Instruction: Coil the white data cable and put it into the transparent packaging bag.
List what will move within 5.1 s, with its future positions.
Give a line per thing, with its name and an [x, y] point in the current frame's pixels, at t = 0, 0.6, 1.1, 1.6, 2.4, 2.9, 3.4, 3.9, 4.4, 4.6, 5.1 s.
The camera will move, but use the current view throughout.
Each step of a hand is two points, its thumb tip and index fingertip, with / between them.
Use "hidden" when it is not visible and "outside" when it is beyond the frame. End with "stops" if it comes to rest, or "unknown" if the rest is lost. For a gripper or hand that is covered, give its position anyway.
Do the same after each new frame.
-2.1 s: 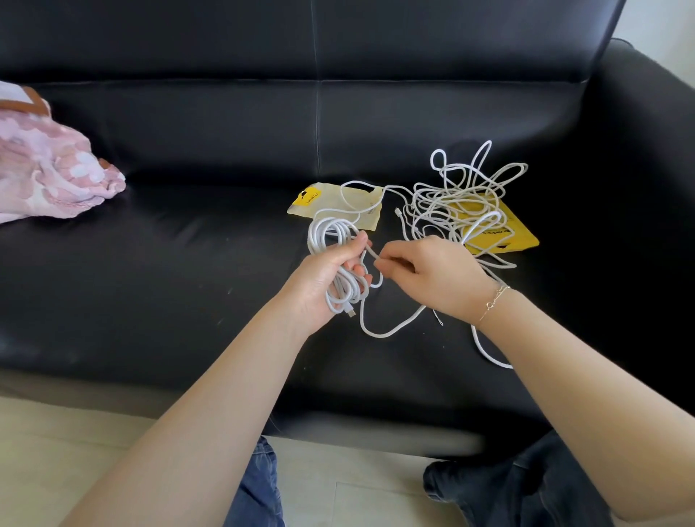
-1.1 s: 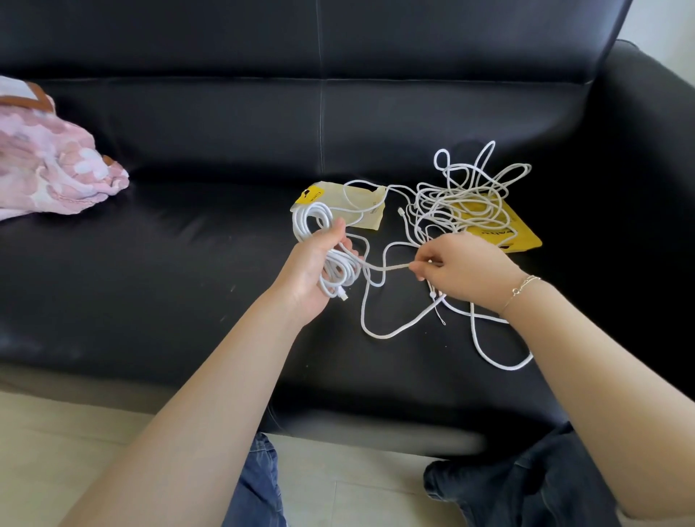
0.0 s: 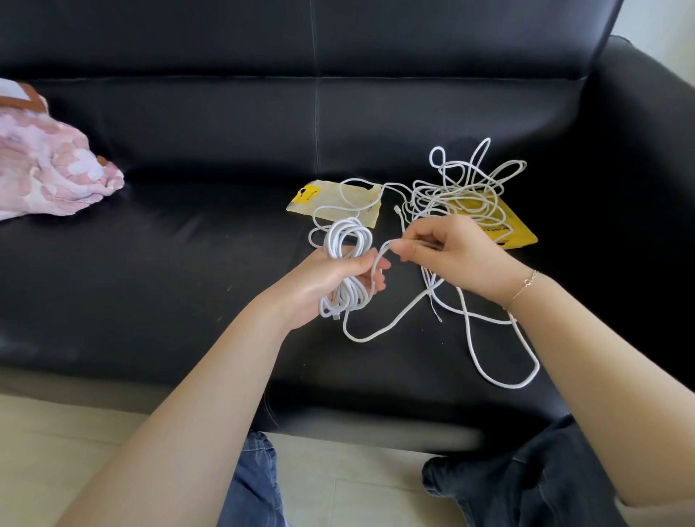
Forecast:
white data cable: [349, 274] [351, 281] [339, 263] [336, 263] [339, 270] [344, 272] [346, 277] [334, 279] [351, 280] [325, 260] [330, 263]
left hand: [374, 253]/[385, 268] [384, 253]/[374, 279] [359, 226]/[369, 233] [348, 226]/[359, 239] [360, 243]/[364, 255] [371, 251]/[374, 269] [386, 256]/[378, 267] [374, 264]/[359, 272] [386, 248]/[376, 272] [339, 219]/[345, 239] [356, 223]/[354, 228]
right hand: [391, 242]/[405, 261] [390, 223]/[396, 240] [387, 238]/[394, 251] [387, 254]/[394, 277] [397, 268]/[395, 282] [396, 258]/[413, 274] [398, 242]/[394, 249] [418, 220]/[413, 233] [401, 220]/[416, 236] [417, 219]/[428, 235] [384, 263]/[404, 280]

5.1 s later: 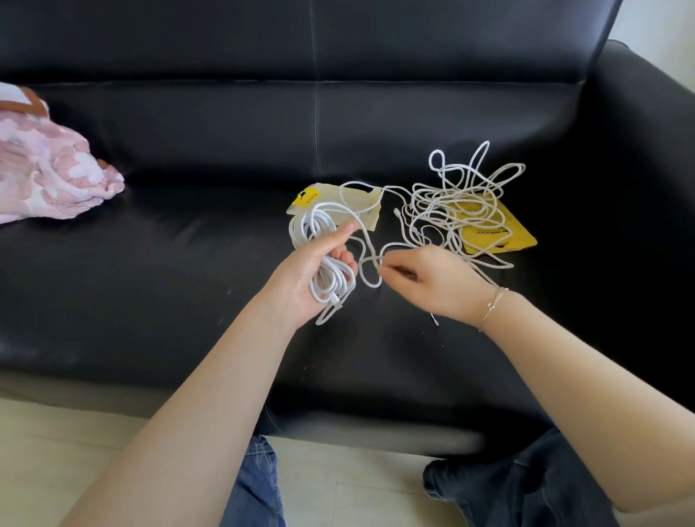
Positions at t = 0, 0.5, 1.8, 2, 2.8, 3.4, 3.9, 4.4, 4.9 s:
white data cable: [330, 266] [334, 271] [338, 277] [347, 280] [347, 277] [358, 286] [322, 258] [341, 272] [343, 267]
left hand: [356, 226]/[354, 232] [366, 243]/[355, 254] [367, 255]/[374, 261] [376, 263]/[382, 273] [382, 247]/[389, 268] [394, 275]/[391, 284] [350, 231]/[354, 241] [371, 242]/[376, 256] [365, 233]/[371, 236]
right hand: [384, 267]/[404, 283] [385, 285]/[386, 300] [398, 250]/[395, 266] [398, 243]/[407, 258] [421, 227]/[417, 239] [393, 231]/[408, 237] [438, 216]/[454, 241] [402, 227]/[406, 238] [393, 241]/[402, 261]

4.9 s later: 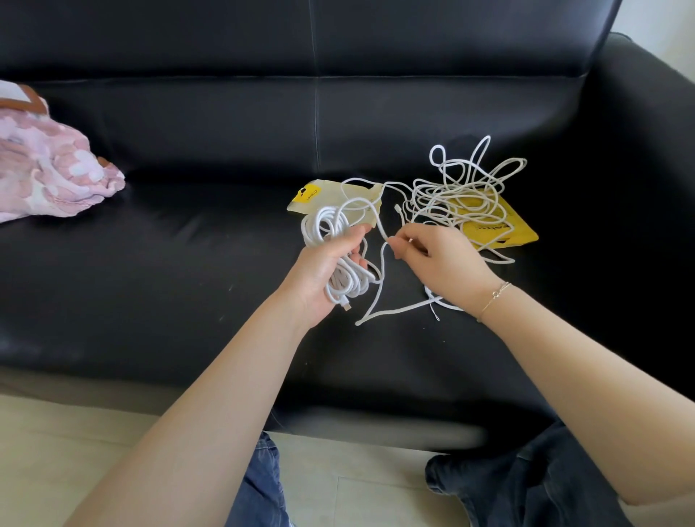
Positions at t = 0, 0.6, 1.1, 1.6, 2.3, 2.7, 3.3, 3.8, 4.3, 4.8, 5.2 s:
white data cable: [344, 263] [343, 255] [299, 240] [328, 260] [363, 280] [352, 273] [343, 267] [346, 266] [353, 264] [326, 239] [305, 228]
left hand: [366, 229]/[371, 231] [352, 217]/[361, 236] [303, 203]/[311, 211] [351, 232]/[353, 238] [392, 256]/[402, 265] [385, 257]/[378, 260] [362, 231]/[363, 247] [367, 230]/[370, 238] [381, 238]/[382, 242] [337, 206]/[342, 218] [319, 197]/[318, 208]
right hand: [393, 236]/[402, 256] [373, 246]/[387, 274] [403, 248]/[407, 262] [414, 259]/[422, 277] [400, 237]/[407, 255] [412, 217]/[436, 243] [410, 223]/[432, 249] [401, 234]/[398, 240] [381, 254]/[381, 262] [401, 245]/[453, 259] [417, 207]/[460, 230]

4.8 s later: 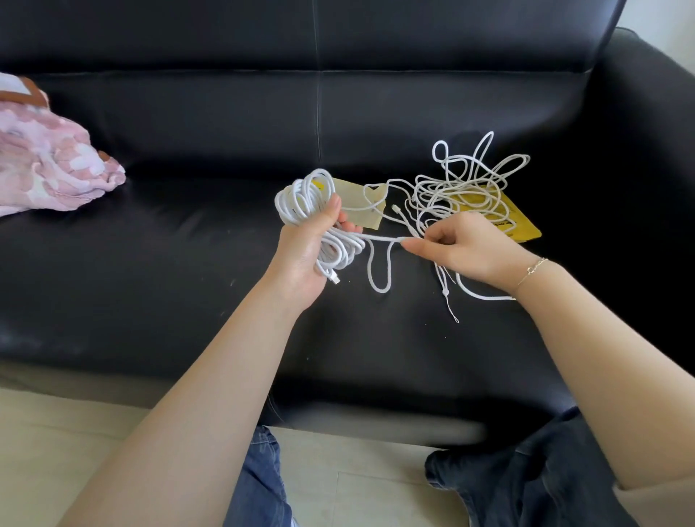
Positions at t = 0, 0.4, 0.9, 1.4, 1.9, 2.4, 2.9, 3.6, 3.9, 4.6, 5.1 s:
white data cable: [328, 234] [307, 223] [327, 240] [323, 248] [359, 261] [360, 274] [349, 260] [352, 256] [352, 255] [313, 227] [291, 227]
left hand: [339, 200]/[344, 213] [322, 192]/[321, 203] [333, 212]/[339, 213] [345, 232]/[345, 226] [388, 243]/[398, 245] [395, 267]/[375, 276] [378, 233]/[374, 249] [381, 230]/[373, 241] [374, 226]/[376, 235] [318, 192]/[318, 208] [293, 191]/[301, 208]
right hand: [403, 240]/[455, 255] [419, 202]/[462, 225] [429, 219]/[431, 238] [415, 245]/[417, 254] [419, 216]/[417, 232] [403, 216]/[405, 227] [417, 214]/[446, 238] [389, 240]/[405, 262] [384, 246]/[392, 265] [441, 179]/[434, 189] [431, 256]/[458, 269]

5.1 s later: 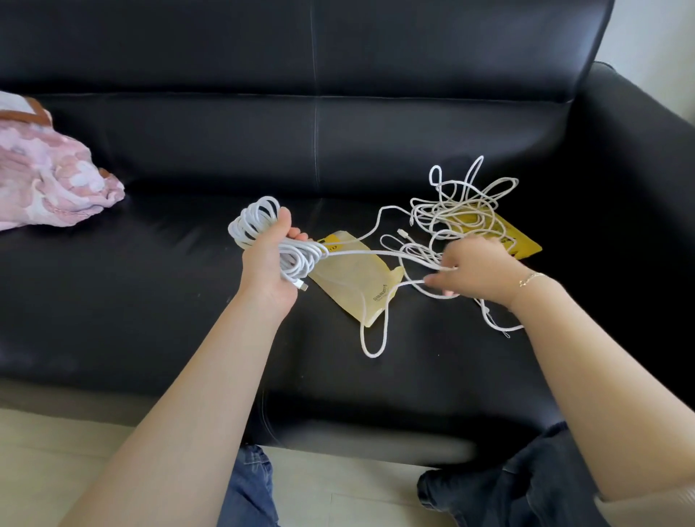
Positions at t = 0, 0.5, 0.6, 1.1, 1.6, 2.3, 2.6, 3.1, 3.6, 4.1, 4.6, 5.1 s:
white data cable: [289, 247] [303, 252] [316, 259] [358, 282] [352, 284] [321, 267] [346, 277] [349, 276] [298, 242] [298, 247] [318, 252] [297, 252]
left hand: [291, 212]/[299, 228] [321, 223]/[324, 236] [342, 239]/[343, 246] [385, 268]/[393, 270] [384, 268]/[380, 270] [333, 234]/[339, 242] [370, 246]/[369, 249] [372, 248]/[372, 262] [302, 214]/[304, 223] [299, 216]/[306, 227] [328, 216]/[334, 223] [298, 224]/[303, 233]
right hand: [425, 276]/[450, 288] [399, 259]/[396, 281] [404, 254]/[399, 277] [398, 248]/[400, 270] [403, 239]/[395, 251] [411, 236]/[415, 253] [397, 241]/[405, 264] [376, 265]/[391, 289] [445, 243]/[459, 268] [446, 210]/[470, 158] [373, 280]/[361, 273] [384, 248]/[406, 273]

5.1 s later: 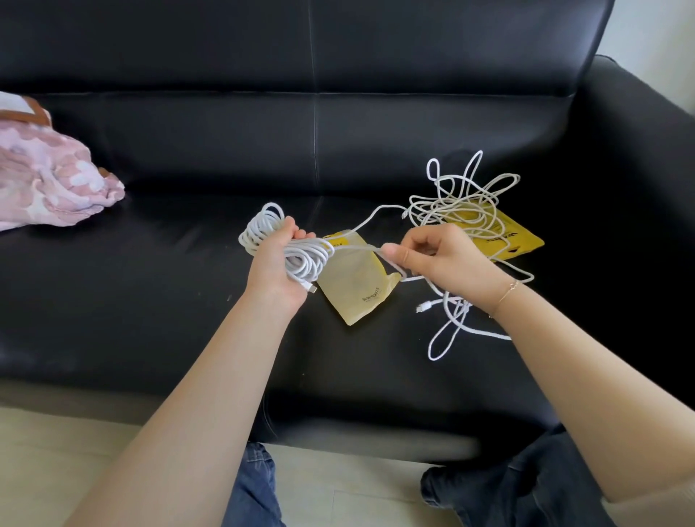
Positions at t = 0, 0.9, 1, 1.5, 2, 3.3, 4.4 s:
white data cable: [296, 250] [334, 262] [336, 262] [363, 290] [361, 284] [308, 254] [328, 258]
left hand: [297, 222]/[302, 231] [365, 242]/[369, 234] [368, 241]/[372, 232] [398, 282]/[392, 284] [394, 275]/[386, 279] [324, 217]/[306, 231] [350, 233]/[348, 234]
right hand: [384, 245]/[406, 270] [401, 238]/[401, 262] [407, 231]/[404, 256] [393, 237]/[423, 243] [407, 210]/[419, 234] [415, 227]/[409, 242] [385, 270]/[402, 296]

